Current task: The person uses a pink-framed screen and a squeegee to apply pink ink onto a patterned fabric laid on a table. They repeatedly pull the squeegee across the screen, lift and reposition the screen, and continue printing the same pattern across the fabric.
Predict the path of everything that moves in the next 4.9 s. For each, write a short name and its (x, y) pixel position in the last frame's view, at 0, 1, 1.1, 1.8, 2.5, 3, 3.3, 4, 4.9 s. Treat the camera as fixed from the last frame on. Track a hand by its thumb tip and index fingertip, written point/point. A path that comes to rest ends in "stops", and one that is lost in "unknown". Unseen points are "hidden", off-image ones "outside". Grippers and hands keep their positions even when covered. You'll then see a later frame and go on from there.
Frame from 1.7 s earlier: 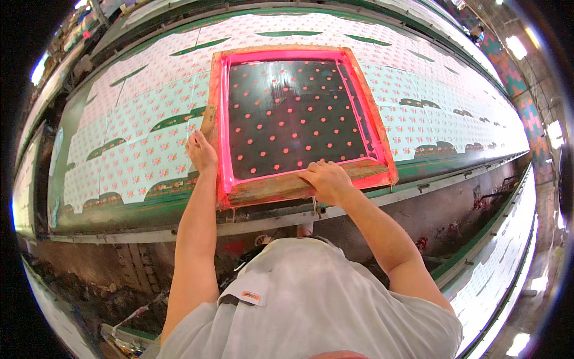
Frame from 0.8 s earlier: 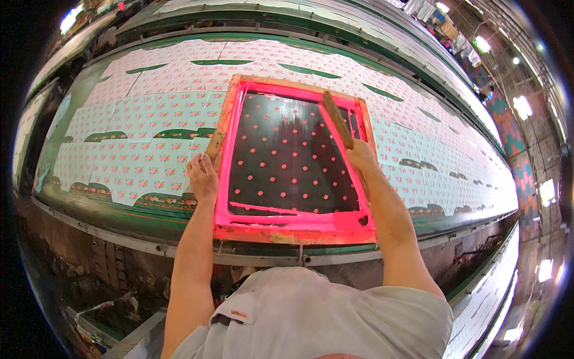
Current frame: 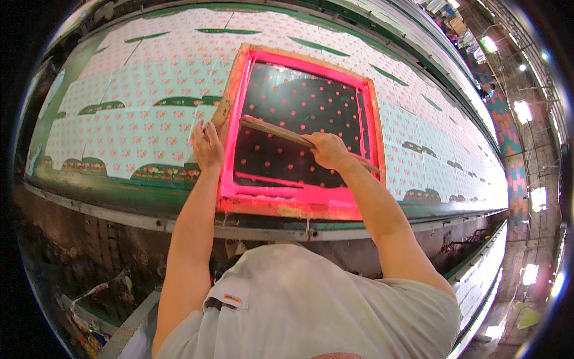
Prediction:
wooden printing screen with pink border: (300, 128) (308, 131) (308, 131) (308, 131) (306, 133) (309, 133) (325, 138) (333, 143) (322, 101)
long wooden squeegee: (309, 144) (347, 225) (403, 233) (434, 216) (325, 197) (330, 190) (340, 204) (346, 214) (322, 179)
left hand: (209, 123)/(201, 120) (361, 176)/(362, 166) (434, 271)/(431, 265) (429, 235)/(433, 235) (208, 128)/(194, 138) (205, 129)/(188, 142) (206, 123)/(197, 130) (227, 127)/(219, 129) (226, 99)/(221, 98)
right hand: (313, 149)/(303, 136) (297, 224)/(298, 200) (312, 226)/(313, 205) (382, 210)/(387, 200) (383, 169)/(384, 157) (402, 167)/(391, 159) (409, 161)/(397, 150) (416, 160)/(408, 151) (413, 151)/(404, 140)

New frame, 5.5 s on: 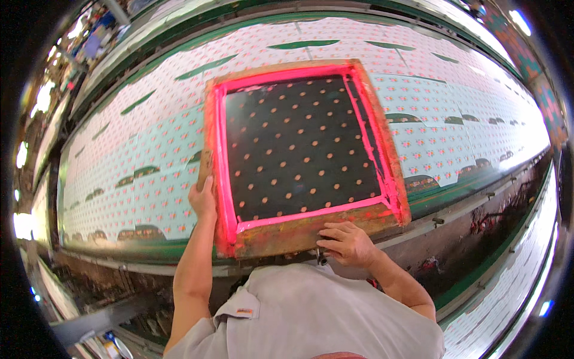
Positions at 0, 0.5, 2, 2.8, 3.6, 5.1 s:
wooden printing screen with pink border: (299, 151) (296, 160) (290, 142) (296, 166) (298, 179) (296, 159)
long wooden squeegee: (314, 232) (299, 205) (284, 81) (288, 139) (306, 258) (354, 117)
left hand: (208, 177)/(207, 180) (213, 173)/(209, 176) (212, 194)/(205, 192) (211, 199)/(207, 196) (215, 189)/(212, 187) (203, 201)/(202, 199)
right hand: (331, 248)/(324, 240) (324, 197)/(310, 188) (294, 82)/(285, 76) (300, 143)/(287, 140) (337, 251)/(320, 241) (358, 127)/(360, 123)

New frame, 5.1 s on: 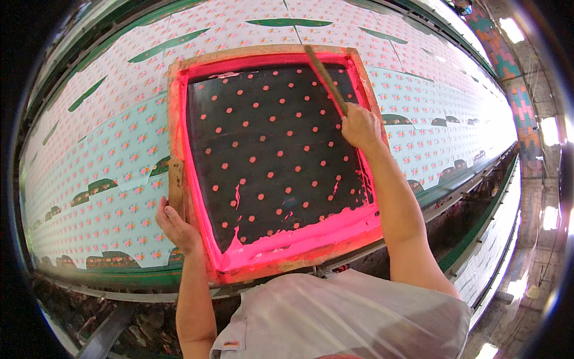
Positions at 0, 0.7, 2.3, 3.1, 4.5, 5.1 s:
wooden printing screen with pink border: (274, 156) (275, 148) (275, 148) (296, 155) (440, 132) (447, 133)
long wooden squeegee: (348, 112) (275, 62) (327, 251) (316, 246) (444, 184) (453, 182)
left hand: (166, 207)/(162, 199) (166, 213)/(160, 208) (170, 187)/(157, 191) (167, 189)/(157, 201) (382, 137)/(371, 134) (401, 144)/(384, 142)
right hand: (344, 117)/(346, 110) (280, 63)/(269, 57) (341, 264)/(340, 248) (399, 173)/(394, 159) (470, 140)/(463, 135) (474, 145)/(468, 140)

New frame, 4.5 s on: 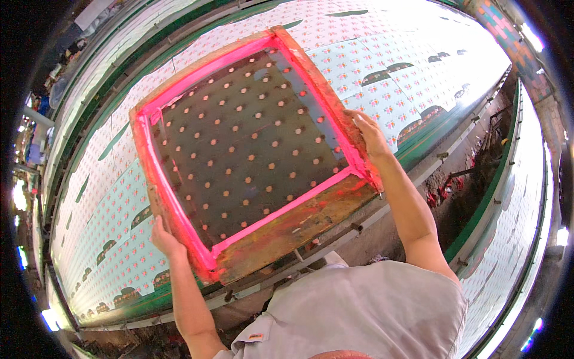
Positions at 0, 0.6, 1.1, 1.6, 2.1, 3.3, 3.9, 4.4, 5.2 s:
wooden printing screen with pink border: (249, 153) (292, 133) (284, 144) (286, 145) (283, 149) (276, 137) (287, 143) (292, 145) (284, 139)
long wooden squeegee: (294, 228) (341, 207) (339, 205) (323, 187) (315, 181) (246, 73) (266, 97) (319, 178) (355, 198)
left hand: (156, 218)/(160, 214) (192, 207)/(189, 207) (197, 204)/(197, 207) (209, 191)/(195, 197) (214, 187)/(195, 192) (212, 207)/(195, 211) (210, 203)/(199, 206) (207, 192)/(199, 195) (194, 193)/(191, 202)
right hand: (354, 114)/(343, 112) (394, 109)/(380, 106) (358, 200)/(350, 192) (334, 185)/(318, 182) (322, 176)/(311, 170) (246, 70)/(234, 69) (274, 95)/(261, 97) (328, 176)/(316, 175) (370, 226)/(360, 211)

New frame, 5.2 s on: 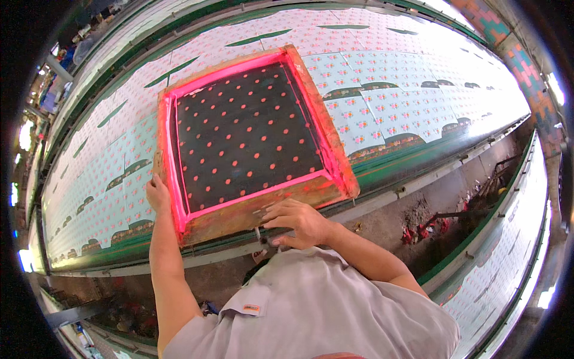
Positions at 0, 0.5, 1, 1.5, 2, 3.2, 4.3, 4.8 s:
wooden printing screen with pink border: (247, 142) (244, 144) (245, 137) (255, 127) (347, 88) (429, 93) (425, 101) (427, 101)
long wooden squeegee: (266, 210) (261, 223) (261, 215) (269, 209) (372, 164) (456, 151) (460, 143) (455, 135)
left hand: (155, 173)/(154, 180) (150, 175)/(152, 188) (150, 181)/(159, 190) (147, 175)/(156, 177) (189, 122)/(199, 126) (362, 115)/(343, 119) (385, 108)/(363, 105) (384, 109)/(367, 107)
right hand: (277, 243)/(268, 224) (335, 150)/(334, 128) (354, 129)/(348, 124) (363, 110)/(344, 103) (434, 77)/(414, 75) (474, 103)/(464, 99) (464, 148)/(460, 140) (460, 136)/(453, 133)

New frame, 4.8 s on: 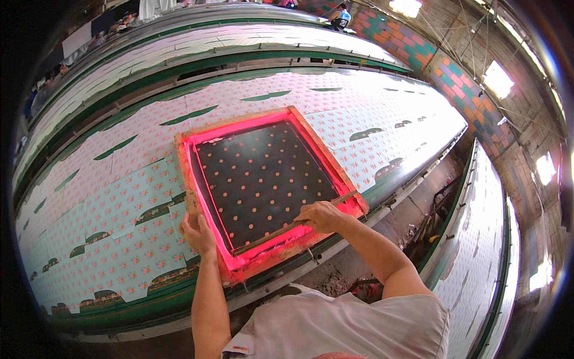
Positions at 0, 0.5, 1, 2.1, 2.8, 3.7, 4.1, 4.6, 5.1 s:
wooden printing screen with pink border: (265, 188) (265, 186) (264, 189) (259, 185) (260, 190) (266, 190) (265, 187) (251, 192) (269, 185)
long wooden squeegee: (300, 223) (290, 218) (283, 218) (245, 129) (245, 141) (290, 233) (297, 239) (276, 257) (301, 241)
left hand: (199, 215)/(186, 214) (187, 221)/(183, 221) (187, 219)/(183, 220) (188, 229)/(184, 231) (188, 229)/(184, 232) (190, 218)/(181, 216) (193, 214)/(181, 217) (183, 221)/(173, 231) (190, 222)/(181, 231)
right hand: (306, 224)/(297, 221) (295, 218)/(278, 213) (288, 217)/(271, 212) (245, 129)/(231, 125) (248, 140)/(238, 141) (300, 232)/(289, 227) (297, 258)/(289, 235) (354, 197)/(343, 189) (348, 176)/(337, 167)

